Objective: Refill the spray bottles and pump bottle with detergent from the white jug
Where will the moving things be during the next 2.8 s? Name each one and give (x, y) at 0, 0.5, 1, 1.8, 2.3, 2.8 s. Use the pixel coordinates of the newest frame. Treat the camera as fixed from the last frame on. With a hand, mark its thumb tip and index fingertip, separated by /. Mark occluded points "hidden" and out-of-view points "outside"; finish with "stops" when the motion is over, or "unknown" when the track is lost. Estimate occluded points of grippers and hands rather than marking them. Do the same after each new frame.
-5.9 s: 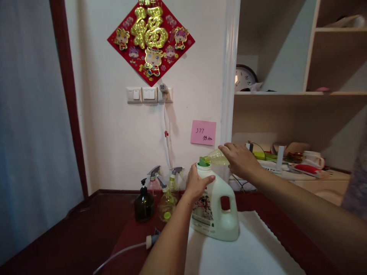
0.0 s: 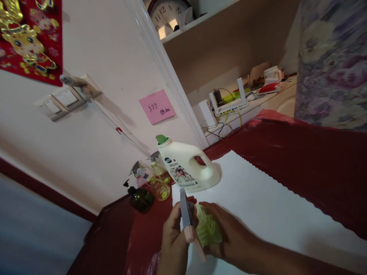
grey and peach spray head with tube: (187, 218) (178, 214) (172, 218) (125, 205) stops
yellow-green translucent spray bottle: hidden (204, 226) (201, 225) (146, 212) (151, 212) (150, 212)
left hand: (188, 222)/(191, 209) (185, 207)/(186, 198) (202, 231)/(191, 203) (155, 205)/(147, 195) (153, 207)/(142, 199) (149, 211)/(138, 202)

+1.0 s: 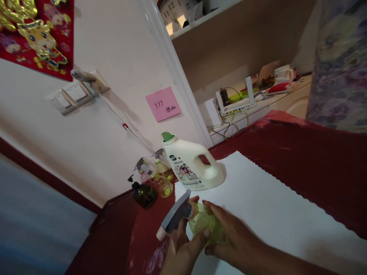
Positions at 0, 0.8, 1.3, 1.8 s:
grey and peach spray head with tube: (177, 214) (133, 197) stops
yellow-green translucent spray bottle: (204, 223) (150, 207) (154, 208) (153, 207)
left hand: (206, 229)/(195, 201) (159, 200)/(151, 190) (156, 203)/(146, 195) (153, 207)/(142, 197)
right hand: (211, 251)/(201, 202) (210, 238)/(206, 205) (211, 237)/(206, 207) (212, 239)/(204, 208)

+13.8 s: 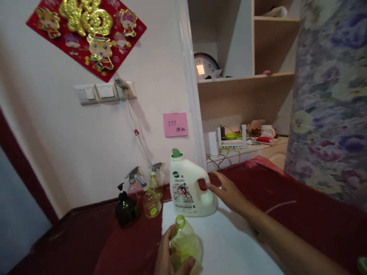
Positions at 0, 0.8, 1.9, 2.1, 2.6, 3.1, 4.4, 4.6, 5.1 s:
yellow-green translucent spray bottle: (185, 247) (178, 215) (183, 201) stops
white detergent jug with green spout: (191, 187) (191, 189) (224, 177) (225, 178) (226, 175) (225, 172) (223, 169) stops
left hand: (189, 254)/(174, 228) (185, 217)/(174, 200) (188, 208)/(179, 193) stops
right hand: (208, 183)/(209, 172) (197, 170)/(203, 180) (213, 173)/(222, 168) (214, 175)/(222, 170) (213, 176)/(221, 169) (212, 175)/(220, 167) (209, 173)/(219, 165) stops

